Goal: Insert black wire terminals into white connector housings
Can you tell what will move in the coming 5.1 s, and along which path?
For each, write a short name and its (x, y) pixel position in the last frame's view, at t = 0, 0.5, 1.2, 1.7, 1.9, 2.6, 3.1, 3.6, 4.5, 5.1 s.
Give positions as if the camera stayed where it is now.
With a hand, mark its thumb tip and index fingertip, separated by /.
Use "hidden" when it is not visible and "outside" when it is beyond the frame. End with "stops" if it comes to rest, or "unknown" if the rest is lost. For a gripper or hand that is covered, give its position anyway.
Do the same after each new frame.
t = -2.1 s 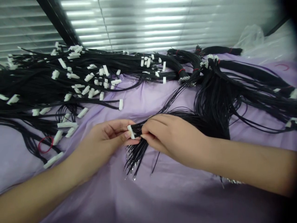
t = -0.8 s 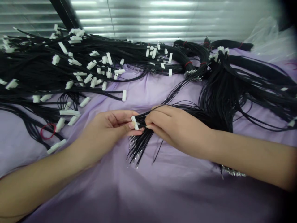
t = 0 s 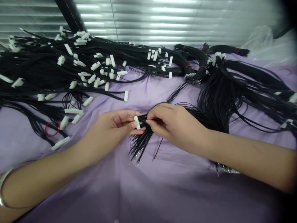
right hand: (149, 121)/(149, 123) (149, 121)/(150, 124) (148, 119)/(149, 123) (148, 118)/(150, 122) (150, 121)/(151, 124) (151, 123)/(152, 127) (151, 124)/(152, 128) (150, 123)/(152, 127) (152, 123)/(153, 128) (149, 120)/(150, 124)

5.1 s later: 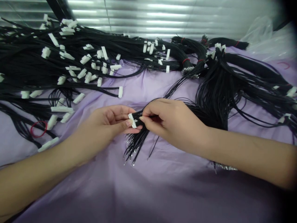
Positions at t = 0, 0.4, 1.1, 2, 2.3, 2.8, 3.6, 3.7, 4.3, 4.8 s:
black wire harness with white connector: (135, 120) (135, 120) (136, 117) (129, 114) (131, 113) (132, 115) (131, 115) (131, 116) (132, 117) (132, 114)
left hand: (139, 121)/(142, 114) (138, 122)/(140, 114) (140, 119)/(140, 112) (134, 115)/(134, 111) (136, 116)/(138, 112) (135, 117)/(136, 111) (136, 118)/(138, 111) (136, 118)/(138, 111) (136, 119)/(137, 113) (137, 116)/(137, 111)
right hand: (144, 117)/(146, 122) (142, 120)/(144, 124) (150, 119)/(146, 120) (141, 131)/(137, 132) (148, 120)/(148, 126) (149, 117)/(149, 122) (142, 115)/(142, 121) (141, 115)/(142, 121) (138, 118)/(140, 124) (144, 118)/(140, 119)

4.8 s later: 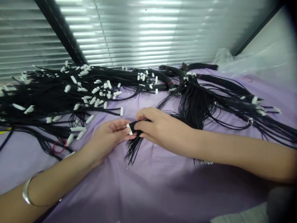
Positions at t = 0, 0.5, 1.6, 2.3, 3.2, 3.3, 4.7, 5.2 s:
black wire harness with white connector: (132, 128) (132, 126) (133, 129) (133, 129) (157, 89) (169, 79) (181, 111) outside
bundle of black wires with metal terminals: (179, 120) (179, 120) (179, 120) (179, 120) (179, 120) (179, 120) (181, 116) (189, 119)
left hand: (136, 129)/(135, 125) (131, 129)/(133, 123) (134, 130)/(136, 127) (134, 129)/(134, 126) (155, 107)/(153, 100) (168, 128)/(158, 106) (176, 120)/(184, 112) (191, 123)/(185, 120)
right hand: (141, 130)/(138, 131) (157, 150)/(157, 152) (139, 123)/(139, 127) (141, 125)/(144, 131) (149, 98)/(151, 100) (151, 91)/(156, 94) (176, 76)/(177, 77) (264, 71)/(259, 68)

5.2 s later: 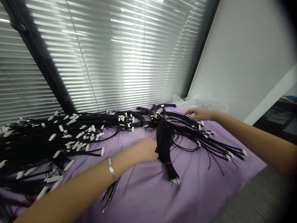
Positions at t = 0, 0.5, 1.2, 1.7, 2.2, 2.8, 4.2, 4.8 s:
black wire harness with white connector: hidden hidden hidden (12, 221) outside (93, 138) (104, 156) (100, 159)
bundle of black wires with metal terminals: (158, 151) (157, 153) (143, 157) (133, 162) (127, 166) (124, 165) (121, 179) (122, 187)
red rubber band: (25, 207) (25, 207) (25, 207) (25, 207) (25, 207) (25, 207) (120, 186) hidden
left hand: (160, 154)/(156, 152) (159, 156)/(155, 152) (134, 166)/(136, 166) (36, 187)/(43, 184) outside (64, 136)/(73, 133) (97, 158)/(96, 156) (101, 160)/(102, 158)
right hand: (189, 114)/(186, 112) (149, 140)/(149, 140) (149, 152)/(148, 152) (135, 167)/(131, 162) (134, 172)/(131, 172) (87, 149)/(85, 138) (116, 181)/(118, 185) (112, 160)/(113, 162)

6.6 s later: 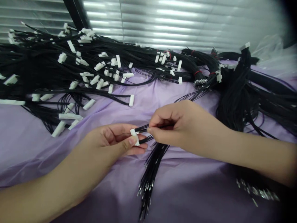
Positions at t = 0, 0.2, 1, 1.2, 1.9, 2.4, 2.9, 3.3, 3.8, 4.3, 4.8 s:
black wire harness with white connector: (139, 135) (139, 136) (139, 137) (138, 137) (139, 137) (139, 124) (139, 130) (141, 133) (141, 134) (142, 135) (139, 125)
left hand: (147, 138)/(148, 136) (147, 136)/(149, 135) (147, 140)/(150, 138) (148, 138)/(152, 136) (149, 139)/(151, 136) (141, 126)/(140, 128) (145, 132)/(149, 133) (146, 132)/(152, 136) (147, 136)/(152, 134) (147, 137)/(154, 136) (143, 127)/(147, 124)
right hand: (154, 132)/(156, 140) (154, 132)/(152, 139) (148, 133)/(149, 141) (147, 133)/(149, 140) (145, 133)/(145, 139) (169, 130)/(172, 138) (158, 128)/(159, 136) (152, 132)/(156, 140) (152, 133)/(156, 138) (147, 133)/(151, 139) (155, 138)/(152, 141)

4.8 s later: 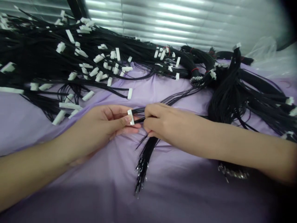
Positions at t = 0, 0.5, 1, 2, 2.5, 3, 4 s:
left hand: (139, 117)/(144, 115) (142, 122)/(144, 119) (140, 120)/(143, 120) (140, 121)/(143, 122) (140, 123)/(144, 120) (141, 123)/(145, 119) (138, 118)/(140, 116)
right hand: (151, 128)/(148, 131) (140, 128)/(144, 134) (153, 119)/(157, 125) (146, 119)/(149, 127) (145, 120)/(148, 127) (147, 121)/(148, 127) (148, 130)/(146, 133)

